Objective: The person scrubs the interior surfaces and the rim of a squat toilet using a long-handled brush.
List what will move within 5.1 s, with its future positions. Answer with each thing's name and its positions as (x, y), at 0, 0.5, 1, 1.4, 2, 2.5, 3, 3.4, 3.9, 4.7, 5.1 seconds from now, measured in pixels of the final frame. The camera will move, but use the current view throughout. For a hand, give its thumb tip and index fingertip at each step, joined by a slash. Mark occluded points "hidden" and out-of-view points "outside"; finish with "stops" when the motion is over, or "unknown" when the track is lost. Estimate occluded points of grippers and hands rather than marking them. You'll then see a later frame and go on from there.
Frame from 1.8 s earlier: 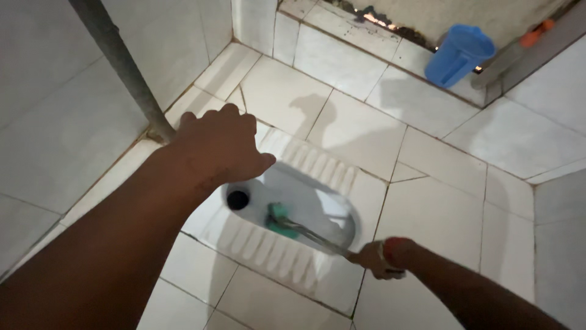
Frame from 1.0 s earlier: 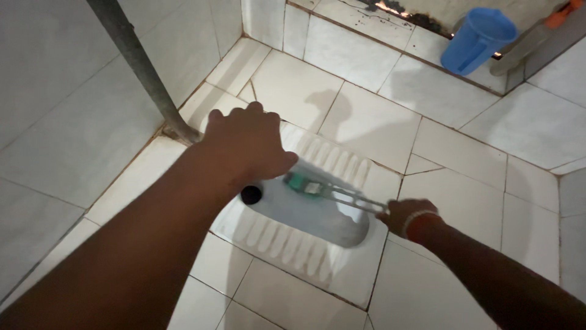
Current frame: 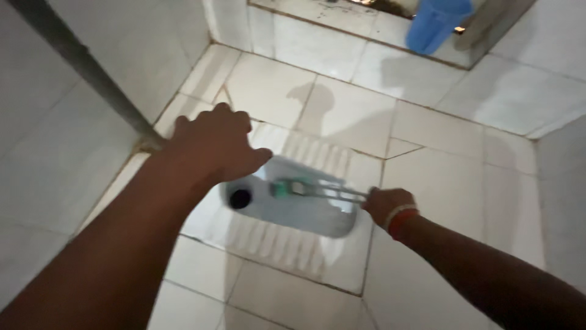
long-handled toilet brush with green bristles: (328, 192) (325, 199) (313, 203) (311, 190) (328, 184) (346, 202) (360, 208) (369, 207) (367, 224) (324, 245) (330, 234)
left hand: (261, 156)/(241, 129) (255, 160)/(233, 133) (243, 161)/(221, 132) (251, 156)/(229, 131) (254, 156)/(230, 131) (255, 154)/(233, 127) (271, 156)/(250, 129) (273, 157)/(252, 127) (278, 158)/(256, 128) (295, 166)/(278, 139) (284, 147)/(263, 120)
right hand: (364, 211)/(379, 211) (372, 217)/(366, 216) (353, 215)/(362, 206) (353, 203)/(358, 194) (368, 202)/(380, 200) (381, 208)/(400, 212) (399, 219)/(422, 224) (418, 224)/(404, 225) (401, 234)/(424, 245) (309, 266)/(299, 269) (316, 247)/(312, 248)

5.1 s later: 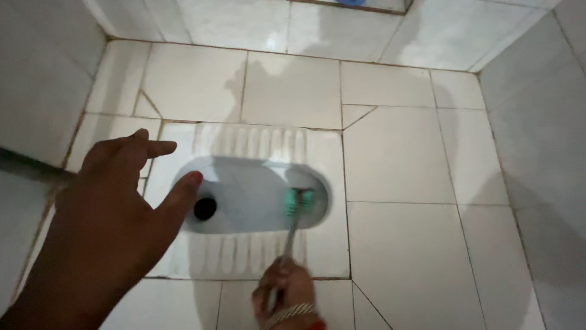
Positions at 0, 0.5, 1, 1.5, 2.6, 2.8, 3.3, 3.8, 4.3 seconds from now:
long-handled toilet brush with green bristles: (290, 240) (289, 265) (281, 259) (279, 242) (282, 234) (273, 230) (259, 242) (235, 225) (272, 228)
left hand: (192, 186)/(158, 155) (156, 212)/(116, 180) (148, 215)/(115, 187) (148, 215)/(117, 191) (132, 222)/(100, 198) (129, 223)/(100, 199) (134, 222)/(100, 197) (125, 226)/(93, 199) (131, 224)/(101, 200)
right hand: (280, 259)/(275, 264) (278, 275)/(269, 290) (281, 261)/(263, 280) (260, 251)/(247, 274) (273, 247)/(263, 250) (261, 244)/(252, 249) (248, 261)/(243, 257) (246, 253)/(237, 244) (260, 238)/(249, 232)

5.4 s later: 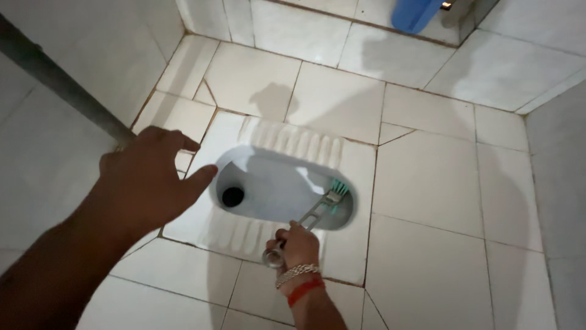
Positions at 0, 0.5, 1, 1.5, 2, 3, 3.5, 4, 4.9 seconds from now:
long-handled toilet brush with green bristles: (309, 220) (281, 214) (270, 211) (290, 220) (288, 217) (282, 212) (287, 214) (290, 217) (281, 210)
left hand: (213, 173)/(191, 147) (211, 171)/(189, 146) (211, 173)/(189, 150) (204, 174)/(181, 152) (200, 178)/(179, 154) (204, 174)/(184, 151) (205, 177)/(185, 155) (206, 176)/(187, 153) (211, 168)/(190, 145)
right hand: (294, 228)/(285, 228) (265, 229)/(258, 232) (263, 233)/(254, 222) (270, 221)/(266, 229) (278, 230)/(269, 225) (276, 232)/(269, 223) (271, 228)/(266, 219) (276, 227)/(267, 217) (257, 236)/(258, 223)

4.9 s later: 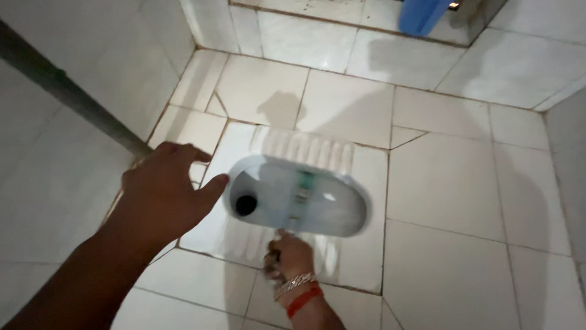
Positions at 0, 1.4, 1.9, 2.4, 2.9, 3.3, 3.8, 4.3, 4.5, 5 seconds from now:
long-handled toilet brush with green bristles: (293, 220) (277, 226) (268, 238) (275, 225) (282, 216) (310, 236) (318, 231) (330, 221) (348, 213) (340, 211)
left hand: (224, 183)/(202, 161) (227, 182)/(207, 160) (228, 182)/(207, 160) (224, 181)/(204, 159) (220, 180)/(199, 158) (217, 181)/(196, 159) (213, 178)/(191, 156) (223, 166)/(203, 147) (238, 160)/(217, 139) (231, 164)/(209, 143)
right hand: (271, 247)/(271, 233) (287, 261)/(288, 261) (283, 266)/(281, 265) (287, 248)/(283, 252) (297, 241)/(298, 247) (337, 252)/(340, 262) (349, 249)/(348, 265) (371, 247)/(369, 252) (388, 218)/(393, 210) (369, 227)/(389, 227)

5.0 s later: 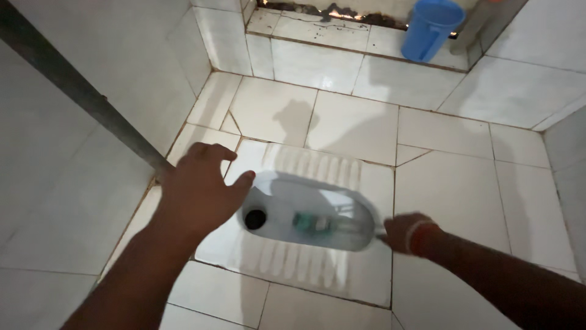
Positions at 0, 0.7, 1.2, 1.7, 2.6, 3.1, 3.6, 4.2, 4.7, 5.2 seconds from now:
long-handled toilet brush with green bristles: (348, 227) (314, 209) (313, 218) (294, 229) (315, 203) (326, 224) (343, 231) (326, 220) (334, 233) (317, 205)
left hand: (252, 178)/(232, 159) (246, 182)/(226, 162) (236, 185)/(216, 166) (240, 178)/(219, 159) (255, 174)/(237, 148) (250, 177)/(231, 154) (251, 179)/(231, 155) (255, 177)/(237, 155) (249, 179)/(230, 158) (252, 176)/(232, 155)
right hand: (377, 243)/(397, 243) (335, 218)/(351, 219) (331, 229)/(357, 238) (312, 232)/(333, 239) (340, 213)/(356, 213) (349, 233)/(369, 233) (370, 235)/(391, 246) (349, 232)/(372, 240) (362, 234)/(379, 236) (339, 214)/(354, 212)

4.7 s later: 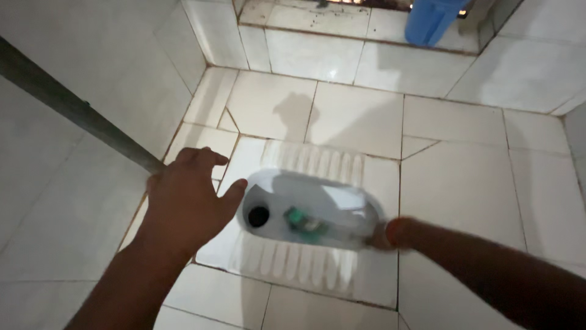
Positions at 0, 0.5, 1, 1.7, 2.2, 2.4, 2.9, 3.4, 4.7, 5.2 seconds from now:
long-handled toilet brush with green bristles: (337, 233) (319, 205) (311, 204) (339, 228) (335, 217) (316, 239) (326, 231) (341, 224) (320, 232) (341, 222)
left hand: (241, 188)/(221, 165) (244, 185)/(222, 162) (244, 184)/(224, 159) (245, 187)/(223, 163) (247, 195)/(225, 167) (248, 194)/(226, 168) (244, 199)/(221, 172) (242, 196)/(218, 168) (254, 195)/(230, 166) (251, 199)/(227, 168)
right hand: (366, 233)/(384, 234) (342, 213)/(357, 210) (338, 214)/(356, 216) (366, 231)/(392, 242) (359, 229)/(382, 234) (343, 240)/(369, 252) (353, 233)/(368, 237) (375, 231)/(379, 204) (361, 243)/(356, 235) (378, 229)/(372, 225)

